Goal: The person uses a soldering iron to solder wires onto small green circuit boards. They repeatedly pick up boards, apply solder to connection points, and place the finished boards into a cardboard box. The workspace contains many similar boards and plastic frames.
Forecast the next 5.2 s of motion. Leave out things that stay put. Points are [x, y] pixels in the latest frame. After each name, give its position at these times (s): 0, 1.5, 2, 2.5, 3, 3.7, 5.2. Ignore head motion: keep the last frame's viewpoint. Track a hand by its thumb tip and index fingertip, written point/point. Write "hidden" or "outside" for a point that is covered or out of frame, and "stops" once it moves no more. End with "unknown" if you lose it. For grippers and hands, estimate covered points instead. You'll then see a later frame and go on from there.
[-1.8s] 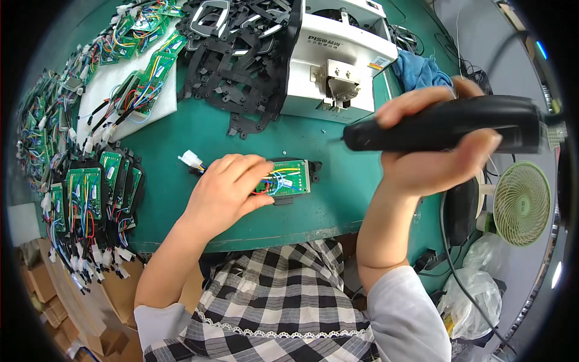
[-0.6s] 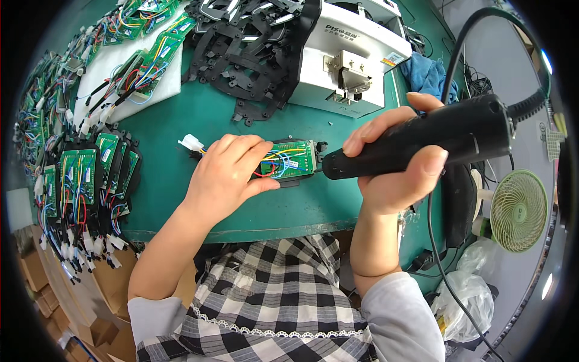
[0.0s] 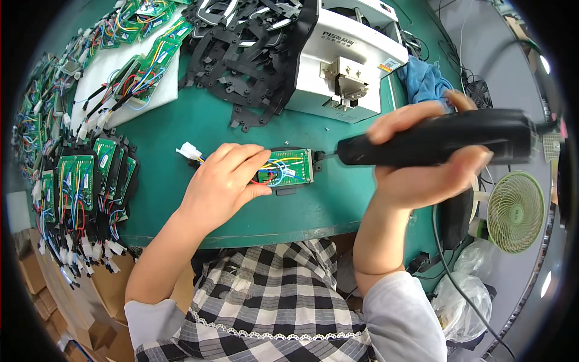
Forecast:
black electric screwdriver: [434, 140] [342, 82] [474, 91] [455, 78] [371, 134] [332, 149] [388, 119]
green circuit board with wires: [286, 169] [290, 178] [295, 176] [295, 176] [286, 176] [282, 180] [78, 187]
black plastic frame: [291, 176] [294, 184] [301, 183] [299, 183] [293, 192] [291, 194] hidden
left hand: [265, 193]/[265, 156] [272, 194]/[271, 169] [270, 187]/[270, 168] [267, 178]/[271, 166] [269, 177]/[269, 169] [270, 175]/[267, 172] [219, 125]/[200, 117]
right hand: [495, 158]/[442, 84] [285, 143]/[291, 57] [541, 108]/[487, 46] [510, 77]/[456, 30] [401, 176]/[347, 69] [305, 217]/[302, 93] [447, 104]/[404, 69]

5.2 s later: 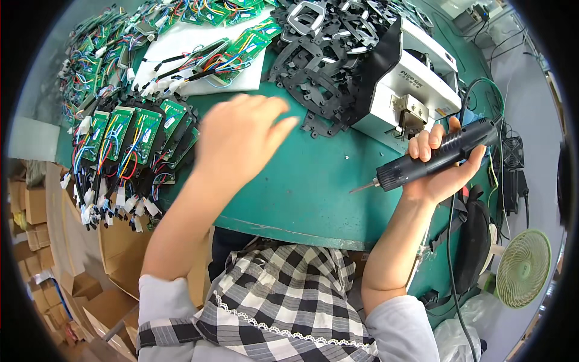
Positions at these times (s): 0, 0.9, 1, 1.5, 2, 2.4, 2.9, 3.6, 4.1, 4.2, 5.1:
black electric screwdriver: [434, 156] [437, 158] [437, 158] [436, 154] [437, 157] [441, 167] [443, 169] [442, 165] [447, 163] [448, 166] [452, 168]
black plastic frame: [312, 86] [304, 73] [310, 81] [305, 68] [304, 95] [304, 95] [304, 95] [304, 95] [313, 65] [310, 51] [336, 185]
left hand: [290, 125]/[274, 112] [283, 52]/[275, 44] [295, 69]/[282, 47] [297, 56]/[284, 39] [345, 163]/[341, 154] [351, 180]/[344, 173] [352, 180]/[346, 170] [356, 181]/[356, 167] [303, 85]/[301, 40] [299, 75]/[292, 23] [243, 66]/[229, 48]
right hand: [484, 151]/[455, 115] [483, 154]/[456, 121] [482, 153]/[454, 120] [480, 148]/[451, 120] [483, 153]/[456, 123] [489, 178]/[464, 133] [489, 181]/[468, 140] [488, 168]/[461, 137] [490, 163]/[465, 136] [491, 166]/[467, 139] [493, 172]/[472, 140]

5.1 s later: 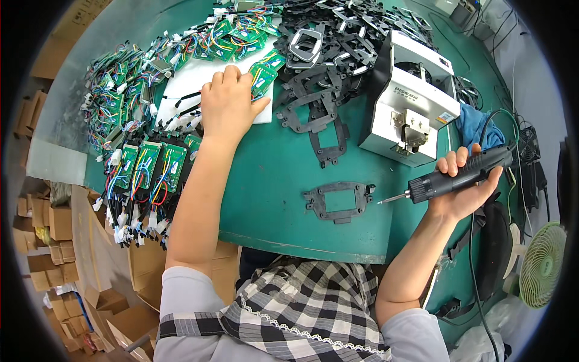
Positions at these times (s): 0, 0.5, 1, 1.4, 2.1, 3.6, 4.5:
black electric screwdriver: [460, 175] [458, 173] [455, 168] [452, 168] [459, 173] [467, 174] [446, 163]
green circuit board with wires: [259, 80] [213, 46] [216, 40] [239, 37] [347, 190] [345, 192] [347, 200]
black plastic frame: [339, 201] [339, 201] [339, 201] [339, 201] [339, 201] [359, 198] [355, 202]
left hand: [260, 99]/[246, 83] [208, 55]/[208, 60] [190, 47]/[198, 48] [225, 32]/[223, 38] [339, 219]/[340, 193] [326, 209]/[329, 186] [329, 216]/[336, 192]
right hand: [500, 172]/[476, 144] [499, 169]/[474, 141] [496, 164]/[471, 140] [494, 162]/[467, 138] [501, 171]/[478, 143] [501, 191]/[474, 133] [449, 175]/[439, 128]

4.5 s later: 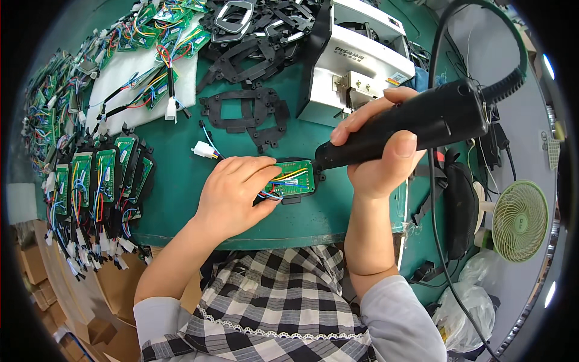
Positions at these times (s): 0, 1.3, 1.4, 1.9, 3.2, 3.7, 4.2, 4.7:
black electric screwdriver: [403, 127] [456, 114] [436, 128] [409, 153] [379, 104] [335, 98] [458, 107] [455, 87]
green circuit board with wires: [289, 178] [299, 172] [299, 171] [299, 169] [306, 181] stops
black plastic frame: [295, 184] [303, 178] [302, 178] [299, 177] [301, 187] [289, 196] [305, 188] [310, 188]
right hand: [411, 142]/[390, 87] [493, 114]/[458, 59] [484, 141]/[438, 76] [411, 178]/[393, 108] [421, 116]/[363, 57] [306, 146]/[295, 71] [521, 116]/[465, 52] [493, 78]/[451, 40]

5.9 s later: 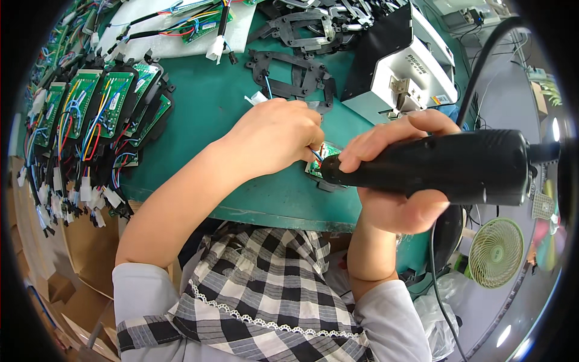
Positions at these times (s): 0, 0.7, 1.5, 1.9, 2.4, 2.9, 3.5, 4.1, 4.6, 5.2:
black electric screwdriver: [427, 167] [421, 169] [444, 161] [452, 154] [434, 142] [442, 162] [436, 154] [437, 154] [492, 163] [497, 133]
green circuit board with wires: [324, 161] [324, 160] [331, 161] [311, 99] [203, 92] [106, 106] stops
black plastic frame: [326, 179] [326, 179] [330, 171] [321, 86] hidden hidden hidden hidden hidden hidden
green circuit board with wires: outside outside outside outside outside outside outside [260, 141] [253, 131] [262, 123]
black plastic frame: [281, 72] [281, 72] [281, 72] [281, 72] [281, 72] [319, 176] [316, 181] stops
left hand: [308, 157]/[309, 147] [307, 154]/[308, 146] [305, 168]/[320, 142] [260, 136]/[262, 83] [217, 87]/[203, 35] [315, 169]/[307, 153] outside [209, 143]/[222, 128] [236, 150]/[239, 110] [244, 150]/[241, 107]
right hand: [442, 205]/[411, 100] [448, 208]/[413, 98] [501, 193]/[471, 110] [500, 166]/[479, 118] [484, 147]/[457, 102] [491, 166]/[468, 114] [483, 155]/[456, 108] [482, 160]/[462, 116] [530, 191]/[512, 131] [529, 150]/[497, 87]

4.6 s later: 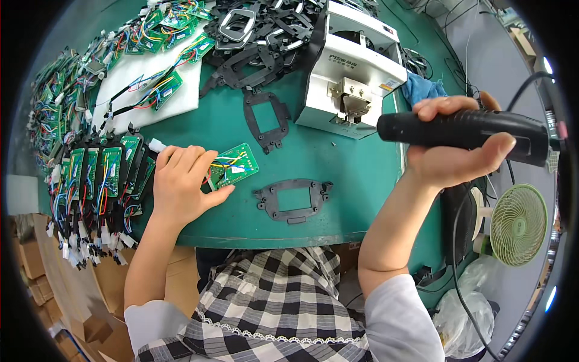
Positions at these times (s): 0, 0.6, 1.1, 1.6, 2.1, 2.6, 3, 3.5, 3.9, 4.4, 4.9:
black electric screwdriver: [461, 131] [442, 96] [431, 144] [427, 148] [411, 150] [396, 167] [459, 112] [440, 102] [406, 150] [393, 182] [446, 98]
green circuit board with wires: [233, 167] [238, 158] [231, 152] [293, 196] [292, 199] [291, 199] [293, 188] [292, 183] [291, 178] [289, 179] hidden
black plastic frame: [293, 199] [293, 199] [293, 199] [297, 202] [296, 204] [296, 204] [298, 194] [298, 189] [298, 183] [296, 183] hidden
left hand: [221, 186]/[212, 153] [228, 185]/[214, 150] [219, 176]/[206, 155] [272, 214]/[270, 197] [271, 215]/[270, 198] [271, 218]/[271, 196] [274, 212]/[272, 179] [273, 207]/[267, 173] [274, 202]/[265, 172] [270, 204]/[264, 177] unknown
right hand: [515, 146]/[477, 86] [475, 97]/[434, 44] [487, 155]/[448, 103] [478, 155]/[435, 106] [440, 171]/[398, 102] [387, 219]/[352, 119] [521, 124]/[474, 61] [485, 103]/[437, 48] [433, 168]/[397, 101] [389, 215]/[367, 123] [506, 95]/[457, 50]

